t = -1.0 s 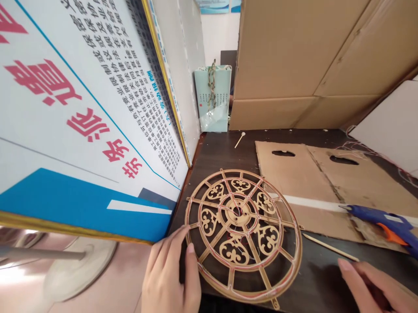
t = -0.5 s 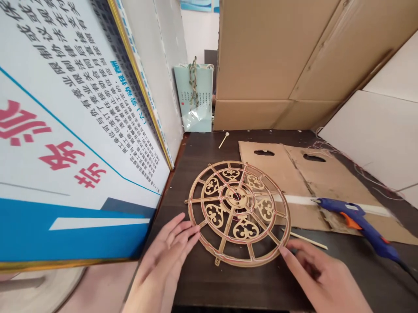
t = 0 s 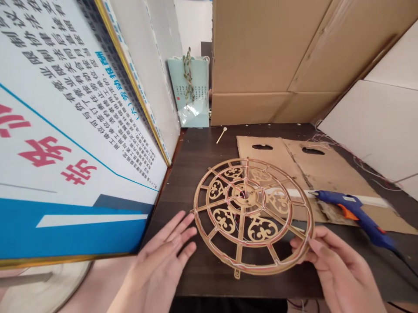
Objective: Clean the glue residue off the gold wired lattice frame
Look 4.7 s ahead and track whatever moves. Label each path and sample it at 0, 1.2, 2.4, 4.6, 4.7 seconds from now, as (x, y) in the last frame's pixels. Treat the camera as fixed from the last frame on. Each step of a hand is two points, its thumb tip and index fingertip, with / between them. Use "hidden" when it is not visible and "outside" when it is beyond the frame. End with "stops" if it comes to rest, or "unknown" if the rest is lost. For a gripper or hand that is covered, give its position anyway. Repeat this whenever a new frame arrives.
gold wired circular lattice frame: (247, 200) (254, 193) (254, 192) (247, 191) (247, 191)
left hand: (178, 240)/(188, 218) (220, 242)/(219, 232) (217, 245)/(212, 233) stops
right hand: (306, 233)/(301, 234) (312, 232)/(311, 221) (307, 233)/(307, 220) (296, 222)/(298, 209) (295, 222)/(298, 209)

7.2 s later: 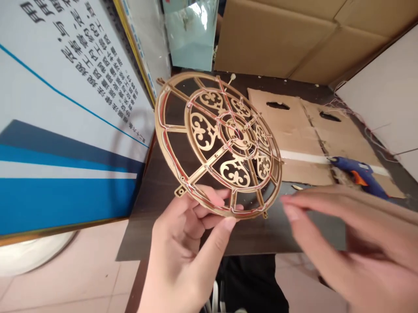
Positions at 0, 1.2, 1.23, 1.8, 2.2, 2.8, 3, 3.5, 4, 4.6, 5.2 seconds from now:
gold wired circular lattice frame: (233, 136) (242, 117) (242, 114) (245, 109) (242, 112) (244, 110) (233, 119) (232, 121) (229, 122) (226, 127) (229, 125)
left hand: (233, 211)/(226, 202) (234, 216)/(244, 205) (234, 216)/(244, 205) (232, 212)/(240, 203) (234, 214)/(241, 207) (231, 214)/(240, 205) (230, 218)/(238, 207) (232, 219)/(239, 208) (233, 220)/(240, 208) (230, 217)/(235, 205) (228, 216)/(237, 207)
right hand: (280, 217)/(276, 211) (259, 201)/(251, 221) (259, 201)/(250, 220) (259, 202)/(249, 220) (260, 202)/(252, 223) (255, 201)/(247, 216) (261, 205)/(252, 222) (260, 208)/(260, 235) (257, 196)/(255, 216) (249, 199)/(247, 207) (252, 201)/(245, 208)

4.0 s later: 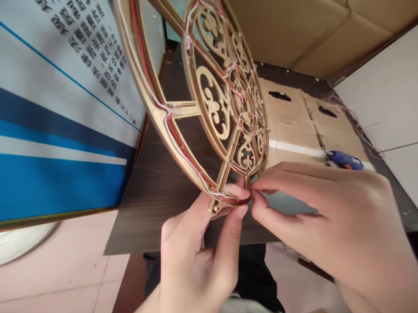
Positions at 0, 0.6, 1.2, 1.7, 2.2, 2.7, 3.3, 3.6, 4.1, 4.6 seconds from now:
gold wired circular lattice frame: (239, 101) (235, 107) (238, 106) (236, 106) (239, 107) (238, 108) (234, 109) stops
left hand: (238, 211)/(248, 198) (234, 208)/(242, 195) (232, 206)/(243, 197) (233, 203)/(242, 193) (229, 203)/(237, 194) (231, 204)/(242, 194) (233, 205)/(242, 197) (232, 205)/(241, 195) (234, 205)/(242, 195) (232, 203)/(238, 193)
right hand: (264, 186)/(262, 206) (255, 189)/(255, 197) (258, 191)/(251, 198) (254, 199)/(248, 197) (249, 198)/(247, 202) (263, 188)/(255, 197) (258, 199)/(265, 230) (256, 196)/(258, 214) (258, 199)/(262, 221) (264, 200)/(263, 225)

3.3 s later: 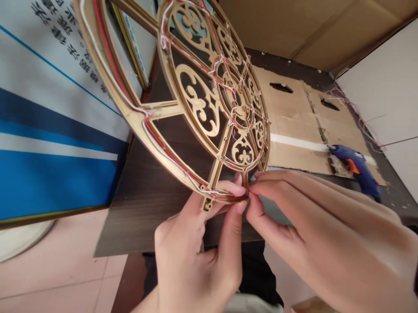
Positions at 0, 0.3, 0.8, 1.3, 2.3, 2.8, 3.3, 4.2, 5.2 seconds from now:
left hand: (232, 202)/(242, 193) (231, 202)/(241, 192) (234, 202)/(242, 192) (231, 200)/(238, 190) (233, 199)/(241, 185) (231, 204)/(240, 194) (231, 205)/(242, 193) stops
right hand: (259, 196)/(266, 228) (258, 192)/(259, 211) (260, 196)/(263, 219) (267, 196)/(265, 223) (267, 184)/(269, 200) (295, 180)/(322, 207) (264, 180)/(257, 197) (262, 185)/(253, 200) (262, 184)/(267, 212)

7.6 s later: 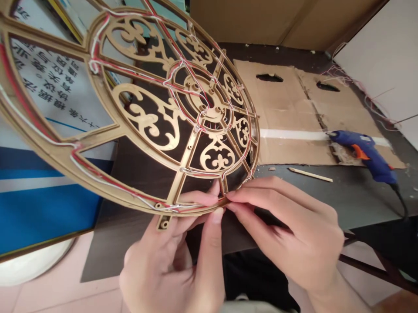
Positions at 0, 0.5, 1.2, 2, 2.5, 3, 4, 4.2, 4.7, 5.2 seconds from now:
gold wired circular lattice frame: (202, 97) (200, 98) (204, 95) (202, 96) (205, 95) (207, 92) (204, 94) (205, 94) (217, 87) (221, 86)
right hand: (238, 199)/(227, 203) (238, 199)/(227, 203) (241, 200)/(227, 207) (246, 191)/(237, 203) (247, 203)/(236, 215) (237, 197)/(237, 230) (249, 181)/(244, 197) (238, 189)/(230, 203) (245, 189)/(238, 205) (247, 194)/(235, 205)

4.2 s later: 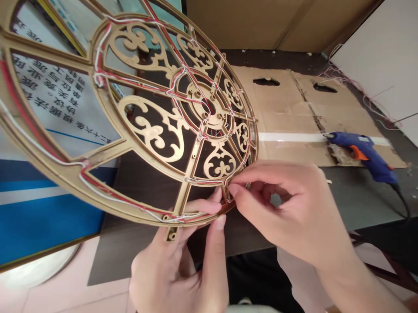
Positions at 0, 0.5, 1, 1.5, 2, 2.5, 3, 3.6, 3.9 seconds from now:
gold wired circular lattice frame: (204, 104) (215, 98) (218, 97) (219, 95) stops
left hand: (211, 217)/(208, 209) (211, 218)/(215, 209) (214, 221)/(226, 210) (213, 221)/(223, 209) (215, 223)/(226, 210) (215, 219)/(221, 204) (215, 217)/(217, 205) (212, 215)/(217, 206) (212, 215)/(217, 202)
right hand: (237, 194)/(229, 208) (244, 194)/(237, 210) (246, 198)/(234, 210) (242, 200)/(232, 207) (246, 196)/(236, 196) (245, 197)/(237, 201) (241, 199)/(236, 205) (244, 197)/(235, 206) (244, 196)/(234, 198)

